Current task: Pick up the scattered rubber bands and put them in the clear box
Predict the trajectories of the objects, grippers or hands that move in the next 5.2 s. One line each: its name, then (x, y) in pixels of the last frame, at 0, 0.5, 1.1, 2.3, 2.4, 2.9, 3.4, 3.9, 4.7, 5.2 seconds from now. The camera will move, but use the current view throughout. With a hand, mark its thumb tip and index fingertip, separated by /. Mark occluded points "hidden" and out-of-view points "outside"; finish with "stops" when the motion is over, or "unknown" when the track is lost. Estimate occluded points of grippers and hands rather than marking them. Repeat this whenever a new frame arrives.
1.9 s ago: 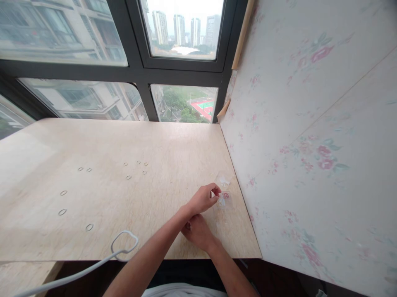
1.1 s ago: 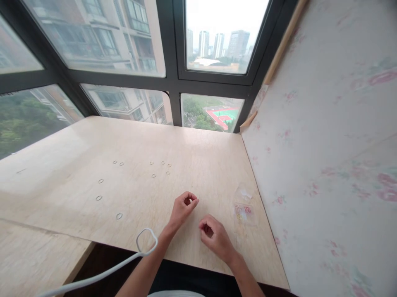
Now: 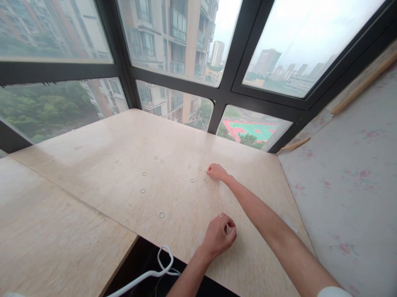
yellow rubber band: (207, 172) (214, 179) (256, 207) (293, 251) (293, 251) (293, 251) (293, 251) (293, 251) (293, 251) hidden
pink rubber band: (190, 167) (190, 167) (190, 167) (190, 167) (190, 167) (189, 167) (188, 166) (192, 167) (233, 186) (267, 217)
left hand: (232, 230)/(233, 230) (231, 231)/(232, 231) (234, 225)/(234, 226) (233, 225)/(231, 225) (227, 215)/(224, 212) (189, 168)/(188, 167) (191, 168)/(189, 165) (195, 168)/(192, 167) (238, 189)/(232, 191) (274, 221)/(274, 223)
right hand: (206, 172)/(207, 170) (212, 178)/(213, 180) (256, 210)/(257, 210) (297, 264)/(292, 266) (289, 271)/(284, 271) (286, 278)/(282, 276) (288, 274)/(282, 273) (288, 275)/(282, 274) (291, 273)/(283, 275) (294, 274)/(285, 275)

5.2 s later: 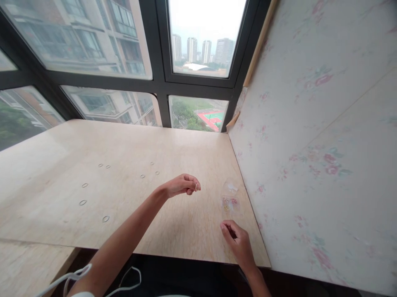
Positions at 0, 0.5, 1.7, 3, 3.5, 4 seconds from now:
pink rubber band: (198, 187) (220, 200) hidden hidden hidden hidden
left hand: (198, 189)/(198, 190) (218, 201)/(217, 203) (185, 209)/(188, 206) (139, 224)/(141, 216) (144, 223)/(145, 215) (138, 218)/(146, 208)
right hand: (223, 225)/(220, 229) (222, 225)/(220, 229) (228, 230)/(227, 224) (151, 207)/(152, 196) (105, 171)/(106, 166) (83, 186)/(88, 183)

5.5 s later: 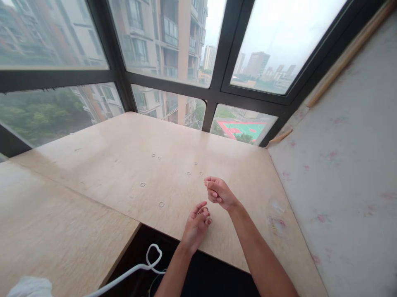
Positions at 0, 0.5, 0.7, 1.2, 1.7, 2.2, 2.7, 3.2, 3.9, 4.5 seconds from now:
gray-green rubber band: (205, 181) (245, 207) (267, 225) (291, 229) (284, 225) hidden hidden hidden hidden hidden
left hand: (207, 213)/(205, 203) (208, 212)/(204, 202) (209, 212)/(205, 203) (210, 213)/(206, 203) (210, 212)/(206, 204) (210, 212)/(206, 205) (210, 214)/(205, 207) (210, 214)/(205, 207) (214, 216)/(210, 211) (216, 220)/(211, 212)
right hand: (205, 184)/(206, 184) (248, 210)/(248, 212) (269, 225)/(268, 231) (292, 230)/(291, 234) (284, 229)/(282, 231) (255, 240)/(250, 236) (255, 242)/(250, 237) stops

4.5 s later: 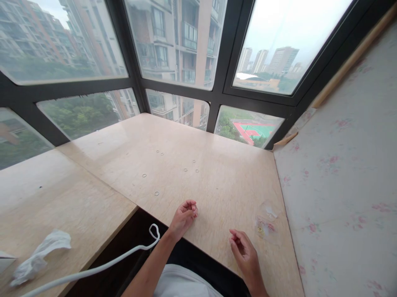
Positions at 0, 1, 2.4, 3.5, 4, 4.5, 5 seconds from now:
dark teal rubber band: (156, 194) (158, 195) (266, 221) hidden hidden hidden hidden
light gray rubber band: (197, 170) (197, 170) (197, 170) (197, 170) (197, 170) (200, 171) (209, 175)
left hand: (198, 211)/(196, 204) (157, 193)/(157, 196) (263, 218)/(265, 221) (220, 208)/(225, 206) (217, 213)/(224, 210) stops
right hand: (232, 239)/(229, 232) (231, 241)/(229, 233) (233, 242)/(228, 238) (228, 215)/(224, 209) (199, 168)/(200, 169) (197, 171)/(199, 170) (208, 177)/(209, 176)

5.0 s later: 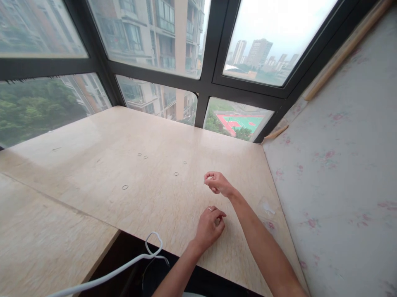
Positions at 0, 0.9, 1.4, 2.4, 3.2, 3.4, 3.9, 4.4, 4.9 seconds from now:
light gray rubber band: (205, 181) (275, 225) hidden hidden hidden hidden hidden hidden hidden
blue-gray rubber band: (176, 174) (176, 174) (176, 174) (176, 174) (193, 175) (209, 180) (267, 221) (277, 234) hidden
left hand: (219, 221)/(226, 218) (222, 218)/(227, 218) (222, 218)/(227, 218) (174, 173)/(173, 173) (194, 177)/(192, 180) (210, 183)/(207, 185) (262, 220)/(262, 223) (272, 227)/(276, 229) (220, 205)/(221, 207)
right hand: (204, 182)/(206, 181) (281, 229)/(278, 233) (285, 241)/(281, 241) (254, 249)/(248, 246) (253, 249)/(247, 246) (253, 248)/(247, 247) (256, 247)/(248, 243) (258, 247)/(251, 246) (254, 241)/(249, 241)

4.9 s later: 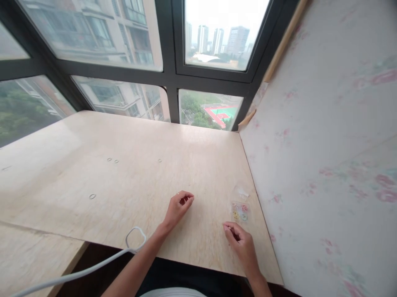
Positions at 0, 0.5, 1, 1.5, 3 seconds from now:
pale green rubber band: (159, 161) (159, 161) (160, 161) (155, 169) (249, 215)
left hand: (192, 199)/(193, 200) (183, 208)/(186, 209) stops
right hand: (224, 226)/(221, 228) (165, 167)/(165, 168) (157, 161)/(160, 159) (152, 172)/(156, 170) (250, 216)/(250, 218)

